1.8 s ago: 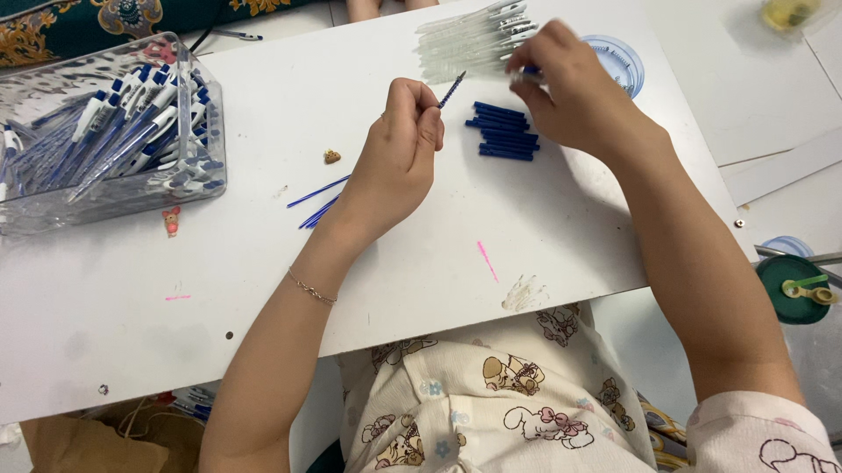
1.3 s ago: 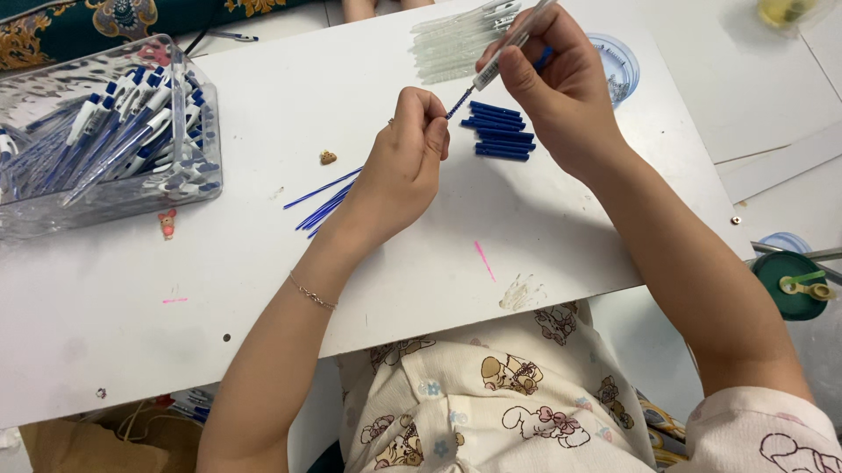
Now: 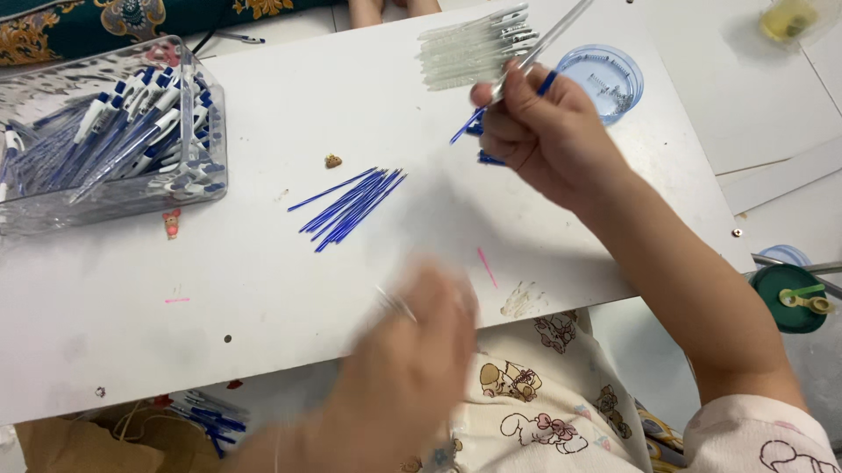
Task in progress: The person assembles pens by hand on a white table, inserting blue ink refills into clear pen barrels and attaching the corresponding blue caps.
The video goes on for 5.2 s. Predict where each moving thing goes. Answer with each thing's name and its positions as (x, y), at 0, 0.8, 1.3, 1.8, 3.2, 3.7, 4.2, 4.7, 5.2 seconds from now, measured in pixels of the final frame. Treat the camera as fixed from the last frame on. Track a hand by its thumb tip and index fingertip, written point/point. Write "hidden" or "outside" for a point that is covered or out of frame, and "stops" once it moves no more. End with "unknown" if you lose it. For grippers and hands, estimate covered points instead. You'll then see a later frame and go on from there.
clear pen barrel with white clip: (542, 46) (555, 31) (539, 38) (505, 66) (402, 116) (409, 129) (395, 113) (407, 127) (165, 20)
dark blue pen cap: (547, 83) (555, 74) (536, 84) (523, 96) (475, 97) (475, 123) (471, 101) (473, 122) hidden
right hand: (508, 72)/(511, 98) (516, 60)/(529, 89) (498, 78)/(509, 94) (486, 89)/(496, 113) (495, 89)/(484, 88) (480, 117)/(477, 111) (471, 118)/(483, 96) (488, 107)/(478, 113) (483, 99)/(483, 82)

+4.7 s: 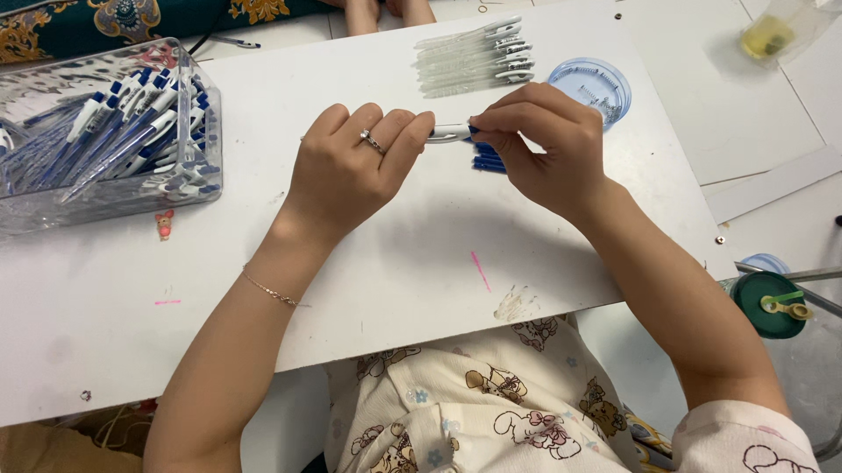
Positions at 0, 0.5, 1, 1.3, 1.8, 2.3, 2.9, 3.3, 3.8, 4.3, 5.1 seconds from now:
clear pen barrel with white clip: (408, 134) (167, 24) hidden hidden hidden hidden hidden hidden hidden hidden hidden
blue ink refill: (342, 191) (342, 191) (342, 191) (342, 191) (342, 180) (345, 179) (334, 147) (352, 156) (360, 159) (374, 150) (386, 149)
left hand: (411, 115)/(419, 122) (170, 58)/outside (204, 80)/(199, 77) (338, 186)/(332, 182) (323, 160)/(316, 160) (311, 181)/(306, 195) (359, 151)/(353, 150) (365, 156)/(358, 155) (370, 160)/(361, 155) (377, 151)/(373, 145) (392, 144)/(391, 146)
right hand: (487, 117)/(477, 123) (482, 109)/(482, 93) (528, 85)/(522, 89) (585, 99)/(583, 82) (606, 99)/(592, 101) (604, 102)/(594, 107) (576, 96)/(586, 95) (587, 103)/(588, 91) (602, 92)/(586, 82) (579, 61)/(567, 41) (460, 126)/(454, 120)

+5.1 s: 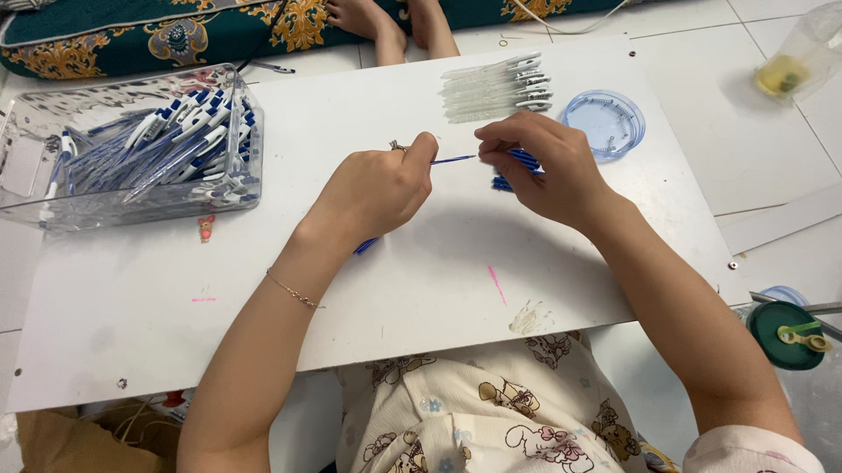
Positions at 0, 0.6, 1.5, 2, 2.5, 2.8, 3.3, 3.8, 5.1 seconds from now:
blue ink refill: (435, 162) (437, 154) (443, 150) (445, 152) (476, 196) hidden hidden hidden hidden
clear pen barrel with white clip: (499, 114) (499, 114) (568, 73) (565, 83) (476, 179) (446, 150) (435, 153) (408, 156) (412, 162)
dark blue pen cap: hidden (518, 187) (518, 187) (518, 187) (517, 186) (517, 186) (515, 202) (511, 157) (500, 166)
left hand: (420, 163)/(420, 165) (392, 169)/(415, 158) (426, 159)/(425, 158) (431, 162)/(429, 160) (454, 183)/(494, 162) (450, 155)/(471, 142) (453, 160)/(460, 145) (446, 148)/(461, 140) (472, 174)/(469, 160)
right hand: (485, 149)/(481, 143) (536, 118)/(522, 108) (535, 101)/(531, 82) (529, 108)/(527, 94) (488, 162)/(489, 180) (517, 197)/(509, 188) (511, 206)/(506, 200) (501, 154)/(504, 155) (480, 173)/(495, 161)

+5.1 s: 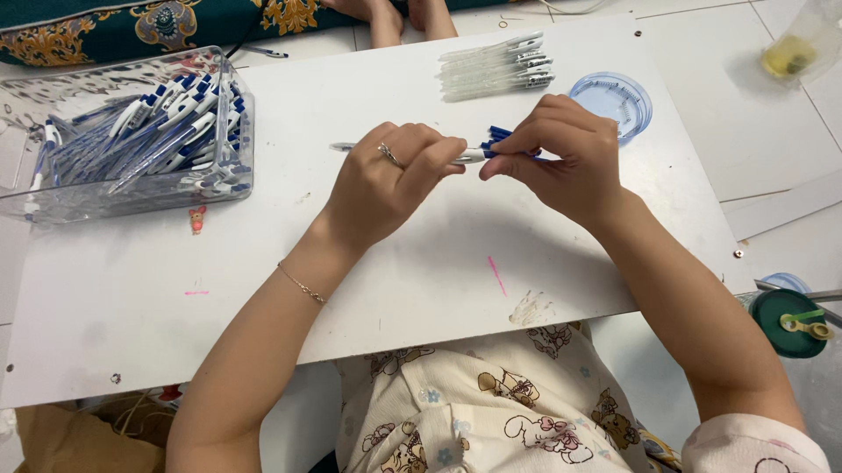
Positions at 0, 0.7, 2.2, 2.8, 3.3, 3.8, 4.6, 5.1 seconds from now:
blue ink refill: hidden hidden hidden hidden hidden (381, 179) (438, 170) (441, 170)
left hand: (470, 162)/(467, 148) (463, 172)/(451, 150) (460, 165)/(449, 152) (174, 125)/(159, 76) (374, 199)/(368, 194) (369, 175)/(367, 189) (432, 169)/(425, 167) (435, 171)/(429, 167)
right hand: (478, 161)/(494, 149) (479, 169)/(491, 162) (470, 163)/(485, 165) (533, 97)/(541, 90) (603, 121)/(596, 112) (628, 125)/(622, 136) (482, 142)/(482, 151) (486, 140)/(485, 153)

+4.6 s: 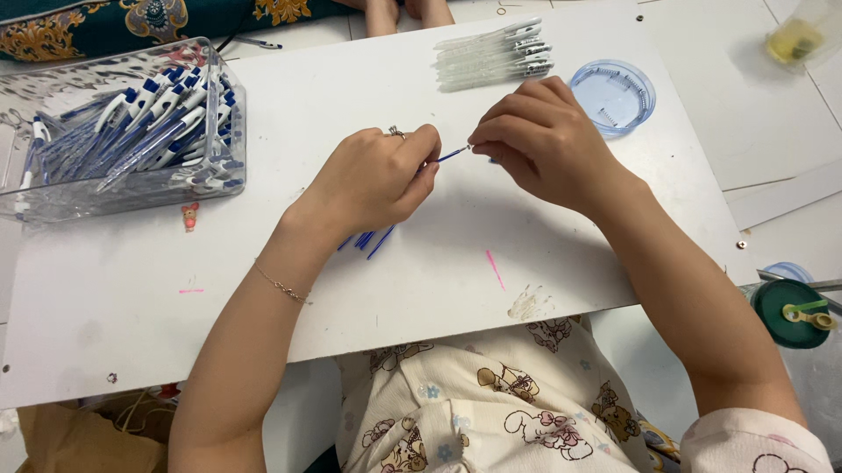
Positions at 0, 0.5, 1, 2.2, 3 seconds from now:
blue ink refill: (433, 163) (436, 162) (422, 123) (416, 130) (425, 130)
small metal spring: (471, 146) (472, 148) (444, 114) (440, 127) (445, 118)
clear pen barrel with white clip: (493, 81) (493, 81) (493, 81) (491, 80) (528, 48)
left hand: (427, 162)/(420, 159) (430, 164)/(424, 160) (418, 124)/(407, 127) (413, 124)/(402, 131) (419, 128)/(410, 133)
right hand: (478, 134)/(478, 143) (482, 132)/(480, 145) (503, 165)/(504, 148) (519, 79)/(508, 61) (530, 48)/(525, 53)

